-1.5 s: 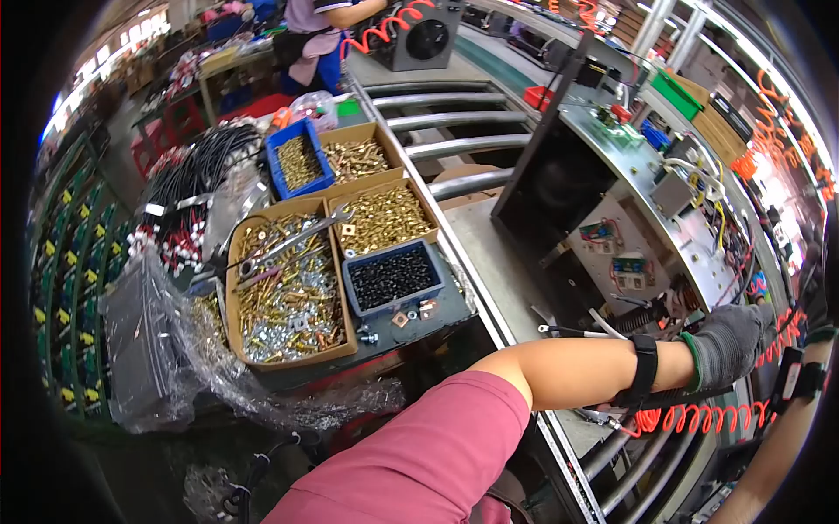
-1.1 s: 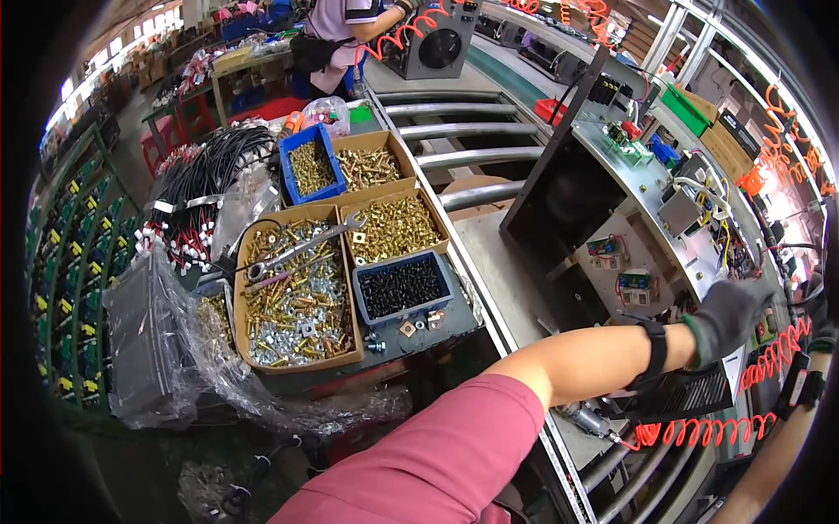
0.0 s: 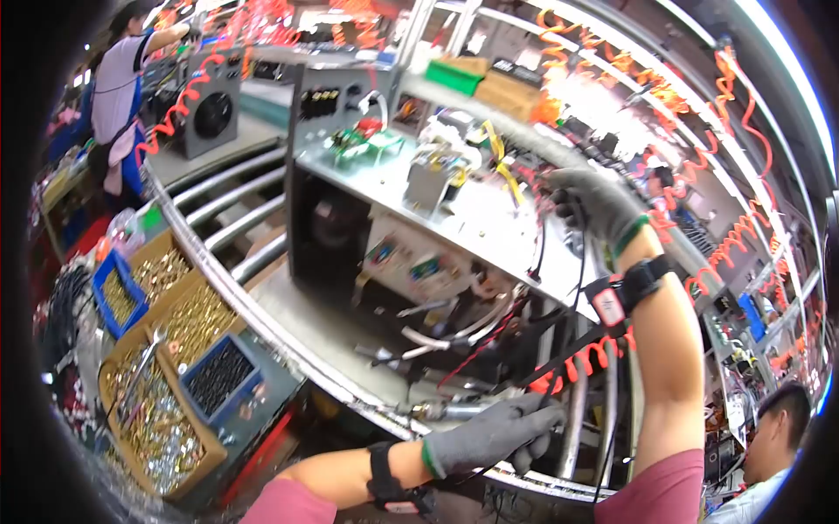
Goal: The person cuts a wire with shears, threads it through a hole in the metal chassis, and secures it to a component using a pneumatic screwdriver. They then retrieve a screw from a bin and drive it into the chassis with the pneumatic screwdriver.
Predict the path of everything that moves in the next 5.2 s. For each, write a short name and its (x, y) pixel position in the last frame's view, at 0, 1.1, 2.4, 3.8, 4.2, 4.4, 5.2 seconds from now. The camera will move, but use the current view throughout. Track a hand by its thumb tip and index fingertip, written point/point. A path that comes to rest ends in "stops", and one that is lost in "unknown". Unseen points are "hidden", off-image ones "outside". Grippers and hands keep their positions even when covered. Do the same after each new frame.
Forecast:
black-handled shears: hidden hidden hidden (472, 491) (483, 461) (520, 444) (538, 321)
black-sleeved red wire: (582, 262) (569, 262) (492, 323) (508, 327) (517, 331) (501, 318) (487, 372)
left hand: (559, 410)/(555, 426) (554, 339)/(553, 336) (247, 447)/(250, 443) (435, 499)/(446, 485) (446, 486)/(454, 469) (415, 453)/(427, 433) (405, 499)/(415, 499)
right hand: (551, 175)/(551, 187) (540, 171)/(531, 167) (491, 442)/(494, 433) (472, 427)/(466, 418) (486, 487)/(475, 473) (513, 455)/(524, 435) (520, 314)/(538, 311)

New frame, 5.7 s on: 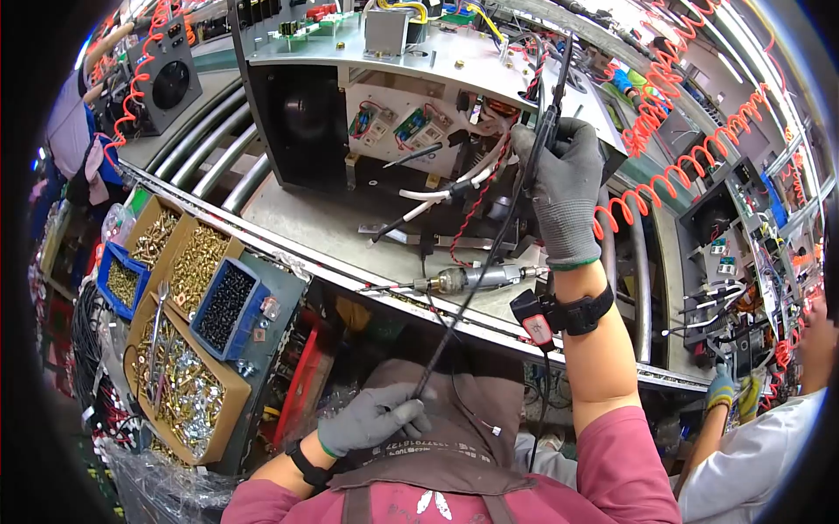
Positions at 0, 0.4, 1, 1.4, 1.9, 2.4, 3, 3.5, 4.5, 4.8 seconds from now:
black-handled shears: (548, 124) (542, 292) (574, 57) (536, 37) (529, 29) (527, 42) (515, 217) (477, 405) (439, 405) (441, 405)
black-sleeved red wire: (494, 249) (487, 213) (502, 184) (515, 190) (523, 191) (532, 198) (521, 240) (503, 244) (491, 243) (493, 244)
left hand: (417, 405)/(430, 399) (395, 364)/(409, 363) (397, 388)/(412, 382) (396, 383)/(410, 378) (406, 393)/(418, 387) (406, 385)/(416, 376) (408, 391)/(418, 385) (401, 393)/(416, 396) (397, 396)/(407, 401) (398, 399)/(409, 403)
right hand: (518, 128)/(547, 133) (530, 287)/(535, 273) (559, 90)/(585, 80) (521, 48)/(533, 59) (517, 44)/(529, 51) (528, 60)/(530, 62) outside (462, 420)/(475, 379) (434, 426)/(457, 387) (438, 432)/(458, 397)

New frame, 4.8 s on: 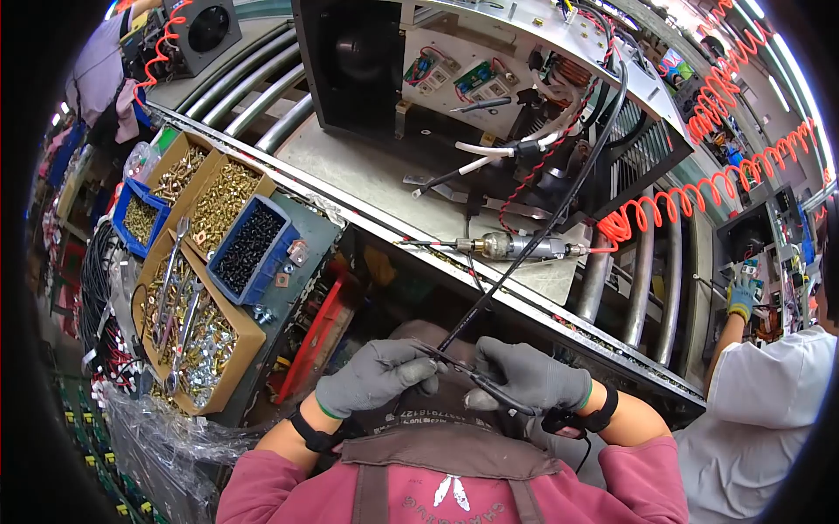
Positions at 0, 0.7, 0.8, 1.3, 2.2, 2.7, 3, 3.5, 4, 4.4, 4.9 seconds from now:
black-handled shears: (475, 377) (540, 328) (537, 322) (560, 304) (557, 296) stops
black-sleeved red wire: (561, 210) (562, 188) (562, 188) (562, 188) (607, 122) (613, 74) (674, 95) (702, 130) (688, 141) (685, 138) (679, 172)
short black sleeve offcut: hidden (415, 352) (398, 355) hidden hidden hidden hidden hidden hidden hidden hidden
left hand: (429, 365)/(439, 371) (413, 339)/(420, 330) (403, 337)/(406, 327) (309, 336)/(315, 335) (566, 237)/(543, 196) (604, 185)/(609, 200) (635, 211)/(626, 235) (658, 170)/(657, 172) (660, 161)/(666, 169) (670, 145)/(672, 168) (707, 49)/(714, 88)
right hand: (467, 406)/(490, 370) (525, 335)/(543, 308) (541, 328)/(553, 310) (584, 306)/(578, 286) (635, 24)/(639, 42) (630, 3)/(631, 23) (706, 24)/(679, 27) (720, 77)/(687, 62) (708, 82)/(673, 90) (706, 89)/(648, 89) (710, 135)/(667, 111)

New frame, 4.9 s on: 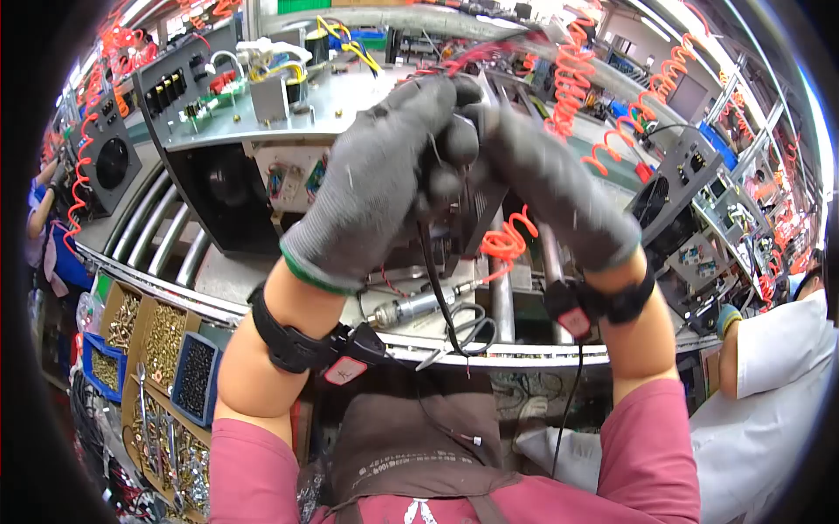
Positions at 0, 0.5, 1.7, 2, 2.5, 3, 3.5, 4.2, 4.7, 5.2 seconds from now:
silver pneumatic screwdriver: (409, 309) (409, 309) (409, 309) (409, 309) (409, 309) (409, 309) (409, 309) (409, 309) (409, 309) (436, 294)
black-sleeved red wire: (426, 236) (449, 55) (425, 17) (394, 23) (319, 72) (326, 70) (321, 70) (408, 112) (407, 113) (394, 149)
left hand: (438, 80)/(470, 110) outside (390, 127)/(402, 132) (394, 127)/(403, 131) (381, 151)/(406, 140) (383, 150)/(405, 145) (390, 152)/(404, 151) (381, 297)/(383, 293) (402, 316)/(398, 305) (422, 328)/(420, 321)
right hand: (469, 168)/(436, 161) (461, 256)/(449, 250) (416, 74)/(417, 63) (405, 92)/(401, 77) (399, 108)/(395, 102) (404, 116)/(404, 109) (405, 126)/(404, 113) (506, 212)/(506, 198) (453, 304)/(441, 310) (434, 303)/(425, 300)

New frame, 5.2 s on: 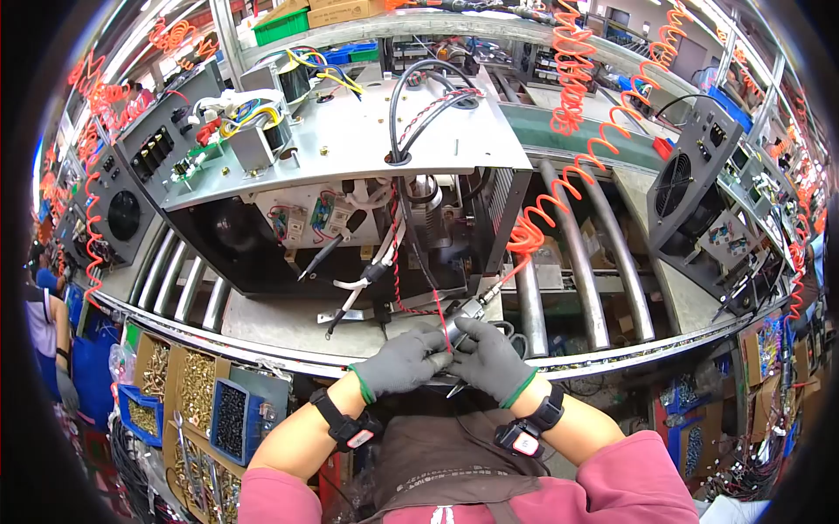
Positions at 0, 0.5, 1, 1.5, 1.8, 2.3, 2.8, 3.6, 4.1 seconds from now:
silver pneumatic screwdriver: (459, 318) (474, 350) (591, 332) (619, 319) (609, 311) (604, 306) (574, 285) (531, 270) (465, 311)
black-sleeved red wire: (397, 170) (398, 221) (396, 198) (397, 170) (398, 167) (399, 168) (406, 173) (420, 171) (434, 160)
left hand: (447, 356)/(446, 347) (472, 365)/(474, 359) (429, 323)/(437, 327) (434, 297)/(433, 300) (453, 300)/(443, 292) (454, 306)/(443, 296) (458, 269)/(455, 274) (468, 272)/(455, 279) (467, 268)/(462, 272)
right hand: (458, 329)/(449, 325) (456, 349)/(450, 335) (616, 296)/(601, 288) (642, 298)/(645, 266) (620, 295)/(631, 266) (608, 290)/(624, 260) (575, 272)/(596, 239) (529, 260)/(558, 230) (464, 301)/(489, 269)

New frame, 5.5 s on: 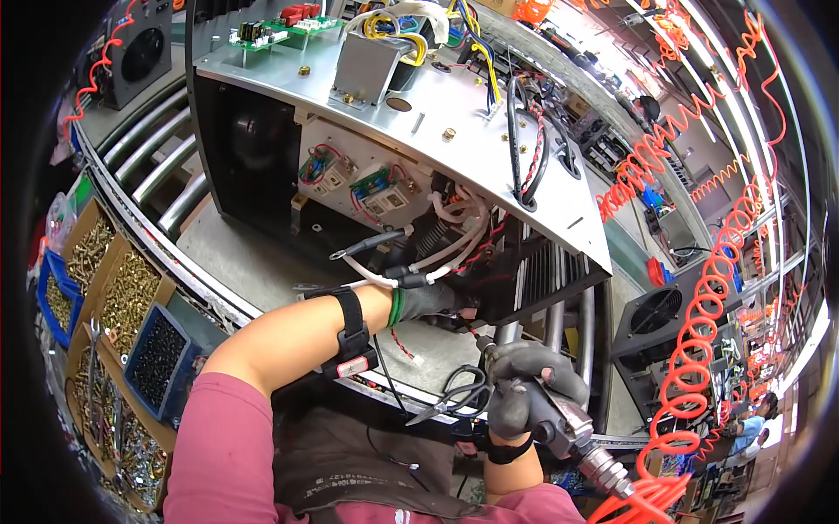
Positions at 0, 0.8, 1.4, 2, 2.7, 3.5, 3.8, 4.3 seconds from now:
black-handled shears: (452, 397) (452, 397) (452, 397) (452, 397) (452, 397) (469, 463) (271, 431) hidden
silver pneumatic screwdriver: (540, 405) (533, 379) (534, 381) (588, 311) (603, 325) (627, 350) (586, 431) (520, 438)
black-sleeved red wire: (520, 199) (532, 200) (528, 199) (505, 189) (505, 189) hidden hidden hidden
open metal machine chassis: (391, 170) (391, 170) (391, 170) (392, 163) (452, 205) (473, 291) stops
left hand: (475, 311)/(471, 301) (462, 316)/(459, 301) (469, 317)/(467, 299) (442, 292)/(457, 276) (481, 361)/(498, 337) (426, 474)/(455, 453) (270, 463)/(265, 438) (230, 423)/(224, 423)
right hand: (516, 382)/(552, 366) (500, 356)/(535, 342) (501, 358)/(536, 348) (556, 292)/(592, 282) (582, 313)/(601, 306) (611, 350)/(617, 335) (601, 411)/(583, 411) (511, 437)/(506, 434)

